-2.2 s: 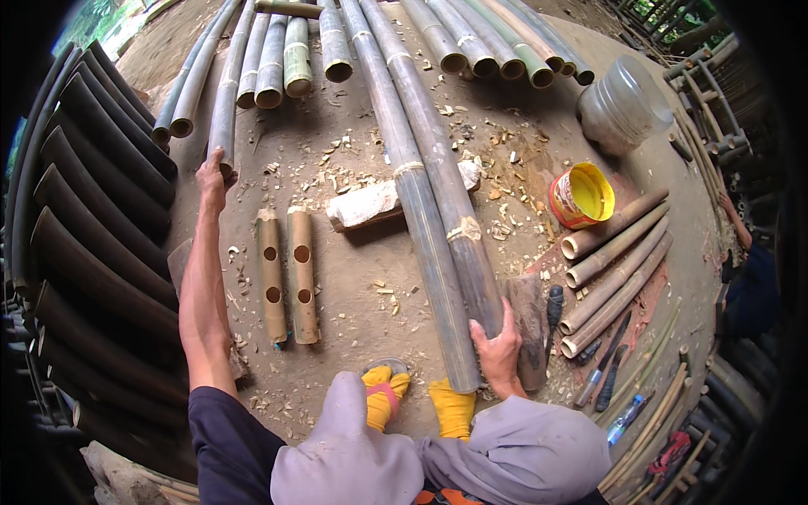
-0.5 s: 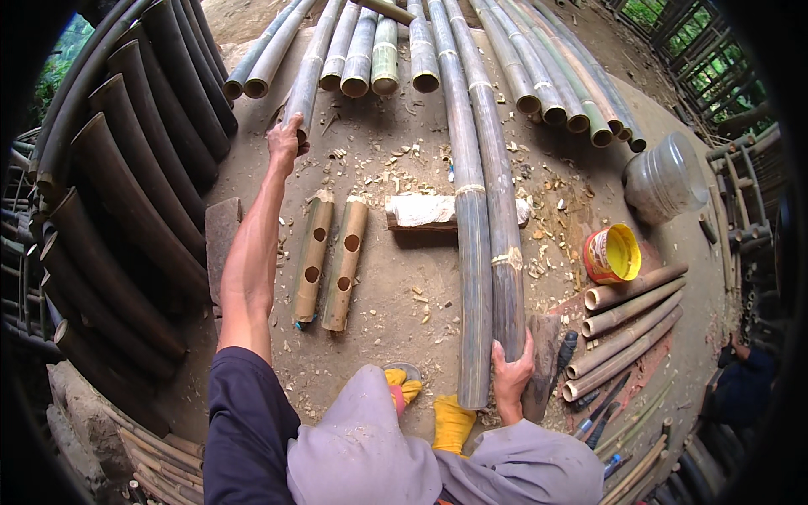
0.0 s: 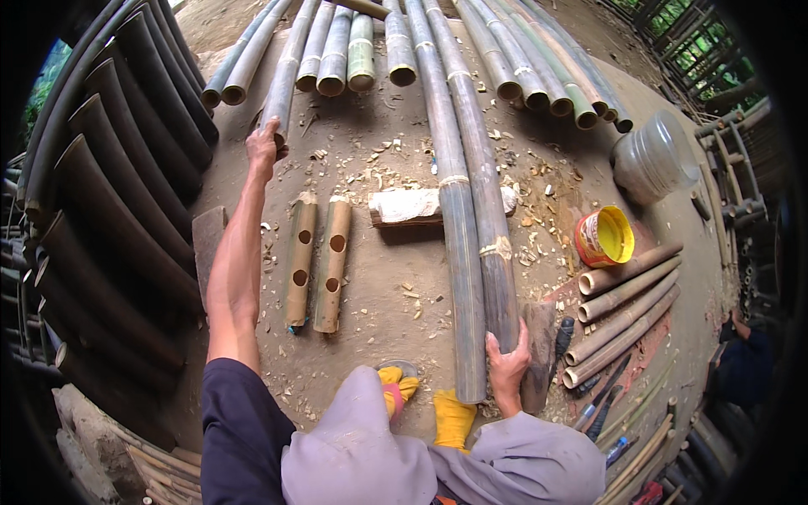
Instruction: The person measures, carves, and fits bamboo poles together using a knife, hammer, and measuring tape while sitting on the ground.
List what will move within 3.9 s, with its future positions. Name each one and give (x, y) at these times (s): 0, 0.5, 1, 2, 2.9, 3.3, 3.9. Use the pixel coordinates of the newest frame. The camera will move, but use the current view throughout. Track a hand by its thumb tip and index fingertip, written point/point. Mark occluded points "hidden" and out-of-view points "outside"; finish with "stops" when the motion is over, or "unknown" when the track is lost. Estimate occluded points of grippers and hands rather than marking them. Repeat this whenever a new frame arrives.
slim grey bamboo pole: (287, 66) (292, 65) (293, 65) (307, 62) stops
long brownish bamboo pole with pale knot: (484, 174) (485, 177) (485, 176) (491, 190) (485, 181) stops
left hand: (277, 116)/(278, 130) (278, 116)/(279, 129) (278, 116)/(277, 128) (299, 143)/(270, 135) (471, 343)/(473, 336) stops

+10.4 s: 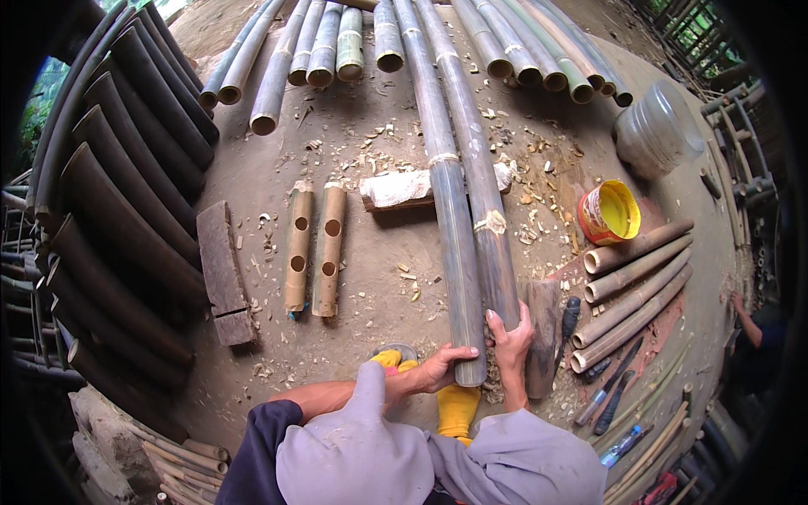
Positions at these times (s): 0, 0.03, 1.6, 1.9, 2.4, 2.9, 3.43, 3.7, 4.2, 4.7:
left hand: (477, 351)/(488, 343) (477, 351)/(489, 343) (476, 351)/(484, 342) (475, 351)/(484, 343) (476, 351)/(484, 342) (350, 199)/(326, 190) (274, 108)/(261, 109) (269, 109)/(266, 115) (284, 116)/(260, 113) (284, 121)/(260, 117)

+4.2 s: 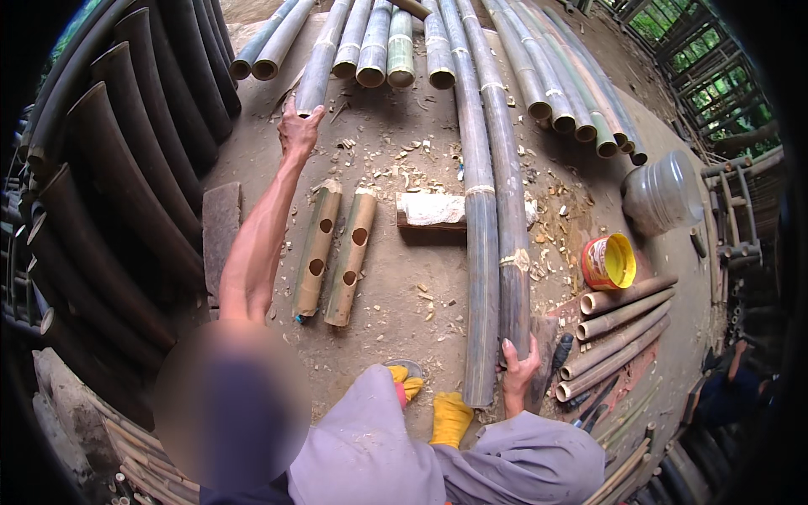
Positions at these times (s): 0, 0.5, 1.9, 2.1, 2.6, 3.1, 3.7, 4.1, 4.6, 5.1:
long blue-grey bamboo pole: (480, 191) (480, 191) (480, 191) (480, 191) (480, 191) (480, 191) (480, 191) (472, 189) (456, 190) (458, 198)
long brownish bamboo pole with pale knot: (510, 187) (509, 185) (509, 190) (513, 192) (514, 192) (512, 190) (512, 194) (502, 200) (501, 211) (494, 206)
left hand: (323, 107)/(296, 97) (323, 112)/(296, 101) (318, 114)/(291, 107) (321, 115)/(297, 108) (319, 109)/(289, 98) (306, 97)/(281, 92) (453, 313)/(447, 300) (459, 360)/(459, 352) (453, 291)/(452, 297) (448, 297)/(455, 295)
right hand: (507, 344)/(521, 333) (507, 343)/(522, 331) (505, 343)/(520, 331) (505, 343)/(521, 331) (506, 343)/(521, 331) (504, 342)/(521, 329) (501, 342)/(518, 330) (471, 347)/(493, 330) (493, 337)/(477, 331) (493, 323)/(479, 314)

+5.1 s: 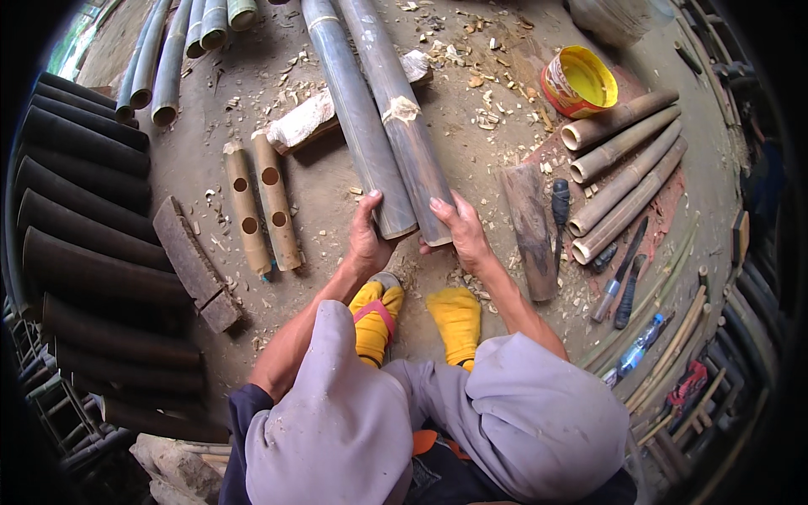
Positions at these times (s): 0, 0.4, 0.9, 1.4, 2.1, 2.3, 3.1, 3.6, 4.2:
long blue-grey bamboo pole: (347, 86) (344, 77) (333, 59) (336, 54) (338, 62) (343, 60) (391, 74) (406, 119) (405, 100)
long brownish bamboo pole with pale knot: (385, 73) (384, 66) (372, 44) (372, 40) outside outside outside stops
white-topped wooden block: (348, 104) (348, 104) (348, 104) (348, 104) (348, 104) (348, 104) (397, 106) stops
left hand: (375, 192)/(398, 184) (383, 201)/(403, 191) (387, 205)/(403, 197) (388, 203)/(407, 196) (396, 205)/(401, 202) (399, 206)/(404, 205) (351, 156)/(334, 115) (341, 149)/(325, 111) (385, 215)/(399, 190)
right hand: (436, 199)/(428, 195) (438, 203)/(431, 194) (441, 201)/(433, 196) (440, 204)/(434, 195) (426, 89)/(443, 79) (418, 47)/(451, 39) (458, 264)/(491, 222) (476, 337)/(502, 309) (586, 261)/(612, 238)

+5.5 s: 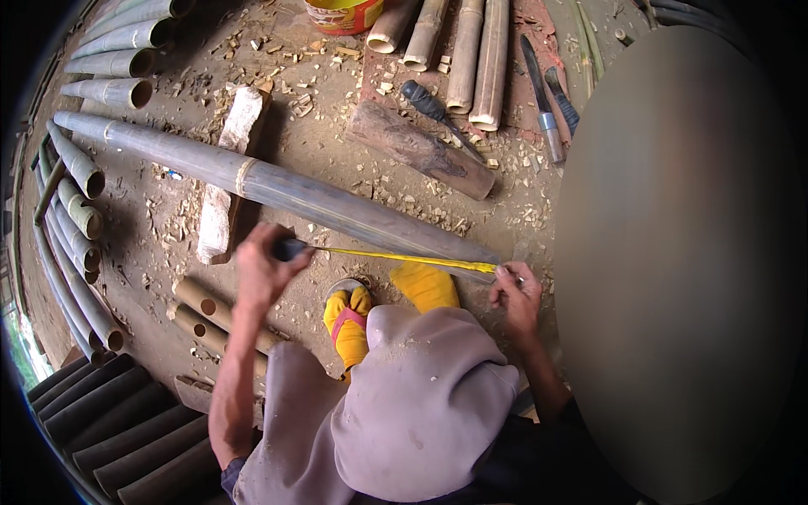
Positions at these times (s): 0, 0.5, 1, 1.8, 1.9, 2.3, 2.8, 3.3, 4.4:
tape measure with yellow blade: (290, 250) (188, 177) (195, 166) stops
left hand: (308, 254)/(292, 240) (215, 176)/(196, 154) (219, 172)/(202, 156) (219, 176)/(200, 159) (218, 175)/(200, 158) (219, 175)/(201, 157) (220, 172)/(203, 155) (216, 174)/(199, 159) (216, 180)/(199, 164)
right hand: (498, 269)/(498, 271) (497, 261)/(498, 270) (501, 262)/(505, 270) (494, 265)/(504, 275) (495, 265)/(505, 275) (495, 263)/(504, 274) (497, 261)/(507, 273) (494, 265)/(501, 276) (563, 99)/(571, 87)

